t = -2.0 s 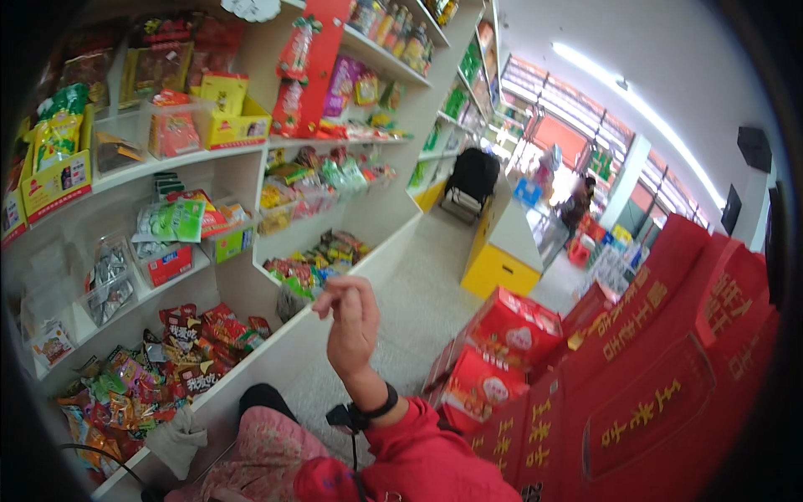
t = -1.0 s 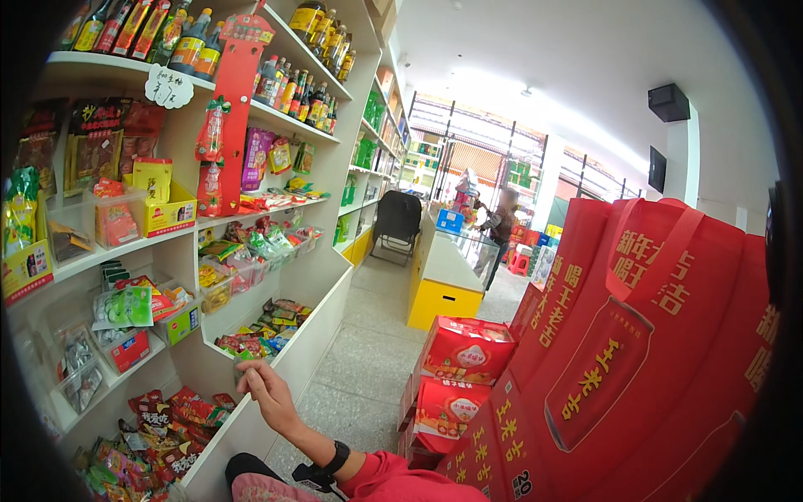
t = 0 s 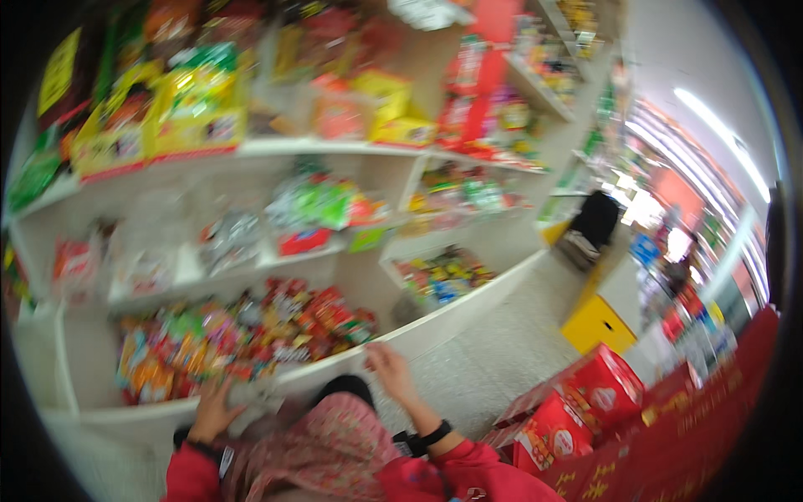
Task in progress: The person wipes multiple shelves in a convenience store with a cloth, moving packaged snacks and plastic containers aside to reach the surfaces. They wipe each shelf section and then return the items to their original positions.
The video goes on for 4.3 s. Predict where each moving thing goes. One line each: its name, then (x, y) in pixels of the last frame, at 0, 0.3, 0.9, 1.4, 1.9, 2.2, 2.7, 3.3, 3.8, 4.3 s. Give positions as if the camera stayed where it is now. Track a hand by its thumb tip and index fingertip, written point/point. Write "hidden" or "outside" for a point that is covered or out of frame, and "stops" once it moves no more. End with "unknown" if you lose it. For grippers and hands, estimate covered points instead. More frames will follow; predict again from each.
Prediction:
grey cleaning cloth: (255, 399) (252, 395) (251, 392) (270, 389) (268, 398) (269, 393) (263, 394) (264, 393) (265, 393) (270, 383)
left hand: (242, 410)/(229, 377) (252, 416)/(238, 384) (277, 405)/(272, 374) (265, 388)/(256, 374) (263, 391)/(255, 380) (253, 382)/(243, 378) (249, 373)/(238, 379) (253, 374)/(241, 377) (254, 372)/(241, 375) (248, 377)/(238, 386)
right hand: (373, 350)/(368, 346) (385, 364)/(380, 365) (376, 390)/(379, 383) (384, 386)/(386, 378) (339, 394)/(338, 388) (320, 398)/(319, 394) (315, 401)/(310, 407) stops

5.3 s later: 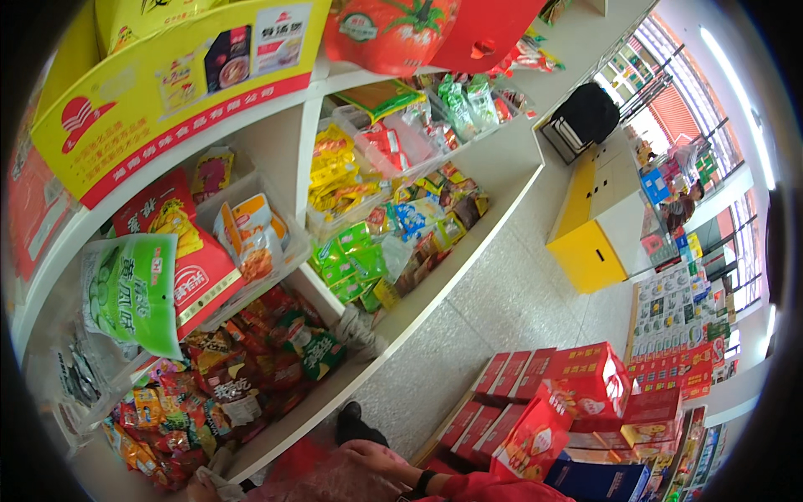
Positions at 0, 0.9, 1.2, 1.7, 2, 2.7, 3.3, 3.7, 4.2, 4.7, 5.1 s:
grey cleaning cloth: (223, 487) (239, 436) (382, 386) (541, 326) (541, 248) (539, 167) (537, 142) (563, 151) (569, 165) (559, 120) (555, 137)
left hand: (205, 473)/(203, 485) (218, 418)/(210, 426) (383, 375)/(353, 381) (566, 279)/(545, 293) (552, 185)/(535, 192) (515, 156)/(504, 152) (548, 127)/(536, 123) (542, 109)/(532, 114) (534, 118)/(529, 125) (559, 79)/(550, 73) (523, 56)/(509, 43)
right hand: (344, 452)/(341, 450) (440, 465)/(433, 470) (481, 415)/(477, 411) (536, 312)/(515, 301) (557, 276)/(531, 249) (556, 162)/(534, 156) (547, 131)/(527, 132) (576, 137)/(556, 133) (583, 154)/(564, 153) (571, 113)/(552, 111) (564, 130)/(548, 131)

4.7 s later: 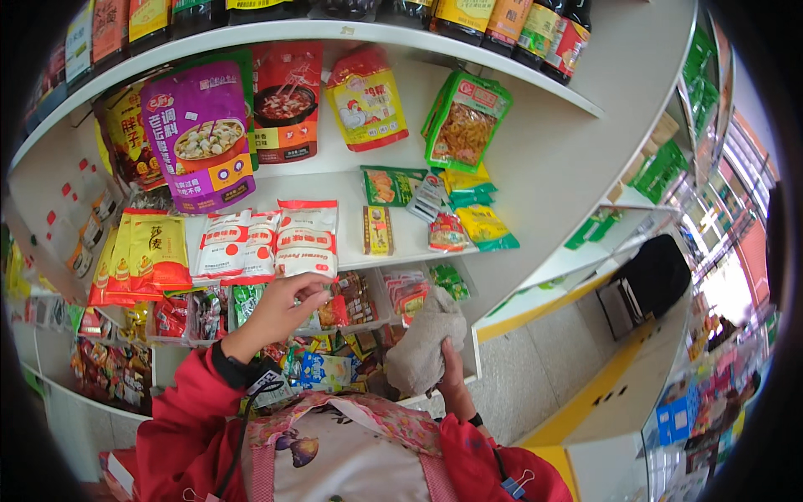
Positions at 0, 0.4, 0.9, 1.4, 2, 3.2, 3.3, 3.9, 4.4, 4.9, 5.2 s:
grey cleaning cloth: (424, 345) (445, 361) (478, 384) (479, 372) (439, 361) (436, 381) (437, 379) (451, 373) (457, 368) (457, 369) (462, 377)
white and red seasoning packets: (267, 243) (267, 243) (267, 243) (267, 243) (270, 244) (287, 233) (297, 243) (296, 246) (299, 255) (304, 260) (266, 317)
small yellow box: (378, 231) (375, 228) (445, 204) (456, 215) stops
left hand: (322, 299)/(324, 284) (382, 235)/(360, 215) (453, 211)/(435, 191) (297, 292)/(297, 302) (225, 270)/(231, 279) (263, 232)/(281, 236) (282, 244)/(296, 254) (290, 256)/(314, 278) (298, 266)/(310, 277) (297, 281)/(301, 276) (252, 350)/(245, 328)
right hand: (448, 340)/(431, 326) (467, 354)/(451, 345) (498, 376)/(480, 369) (487, 373)/(485, 362) (446, 375)/(448, 357) (463, 375)/(442, 368) (465, 376)/(441, 368) (469, 370)/(443, 362) (472, 367)/(448, 362) (476, 376)/(450, 371) (477, 381)/(455, 377)

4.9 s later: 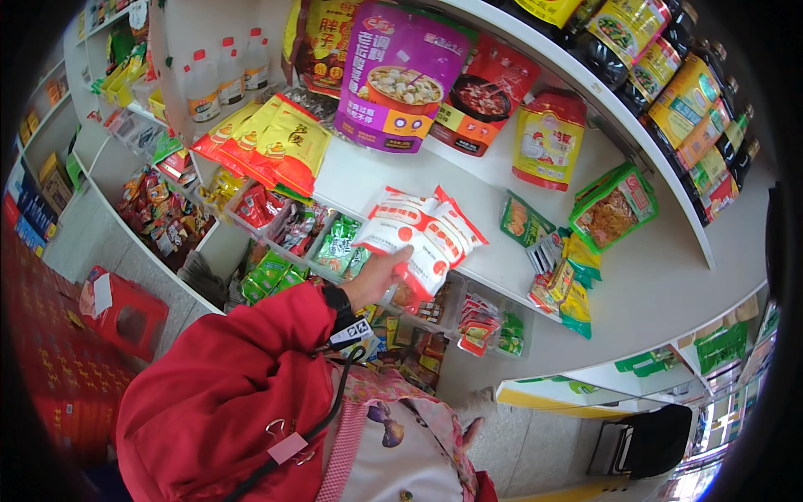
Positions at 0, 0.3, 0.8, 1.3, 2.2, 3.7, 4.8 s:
grey cleaning cloth: (474, 408) (474, 417) (452, 401) (467, 426) (490, 267) (456, 255) (428, 244)
white and red seasoning packets: (420, 237) (360, 262) (290, 299) (352, 248) (366, 260) stops
left hand: (407, 252)/(411, 249) (332, 282)/(336, 261) (277, 300)/(279, 296) (348, 245)/(352, 251) (367, 189)/(363, 188) (363, 182)/(354, 187) (365, 180)/(353, 186)
right hand: (486, 424)/(467, 406) (483, 428)/(467, 413) (475, 403)/(459, 392) (479, 439)/(463, 422) (530, 265)/(545, 268) (441, 255)/(455, 237) (413, 245)/(426, 228)

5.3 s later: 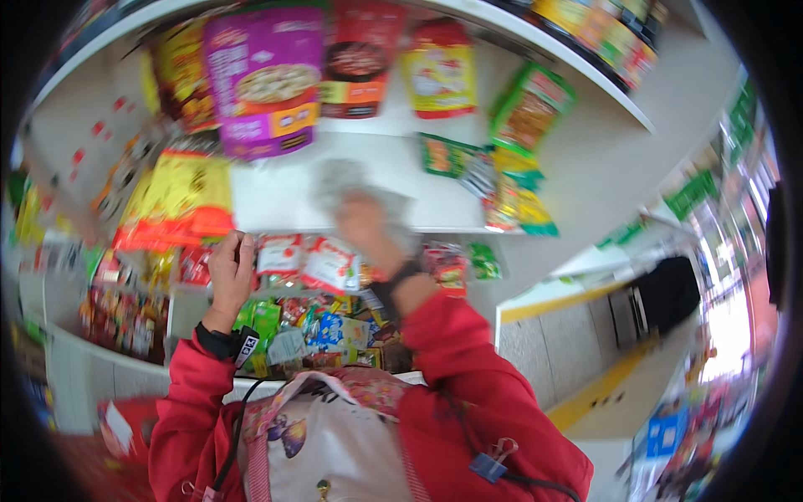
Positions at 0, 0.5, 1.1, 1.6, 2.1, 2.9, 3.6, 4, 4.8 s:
grey cleaning cloth: (360, 205) (341, 219) (344, 218) stops
stack of silver-white sachets: (478, 174) (478, 174) (475, 167) (471, 155) (469, 160) (458, 167) (450, 167) (448, 163) (403, 147)
left hand: (248, 239)/(247, 246) (332, 201)/(323, 184) (335, 210)/(328, 190) (335, 210)/(329, 191) (334, 211)/(328, 191) (336, 210)/(330, 191) stops
right hand: (343, 218)/(347, 213) (331, 223)/(332, 196) (468, 173)/(478, 172) (463, 166)/(468, 160) (462, 181)/(481, 162) (466, 168)/(473, 170) (451, 161)/(464, 161) (442, 166)/(470, 148) (407, 165)/(407, 141)

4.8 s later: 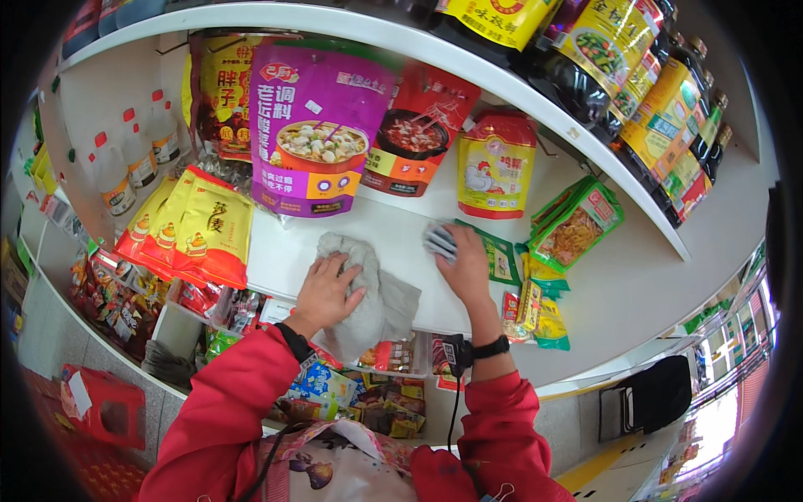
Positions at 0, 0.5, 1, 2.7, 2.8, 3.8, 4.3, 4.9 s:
stack of silver-white sachets: (440, 240) (344, 213) (361, 212) stops
small red seasoning pouch: (516, 316) (516, 316) (516, 316) (511, 309) (510, 309) (564, 346) (565, 355) (562, 358)
left hand: (361, 291)/(358, 269) (361, 293)/(358, 270) (353, 287)/(354, 266) (350, 285)/(351, 265) stops
right hand: (439, 258)/(446, 233) (350, 225)/(345, 205) (406, 261)/(415, 248) (499, 309)/(518, 304) (501, 314)/(523, 309) (562, 337)/(555, 326) (564, 342)/(553, 344) (565, 345)/(546, 345)

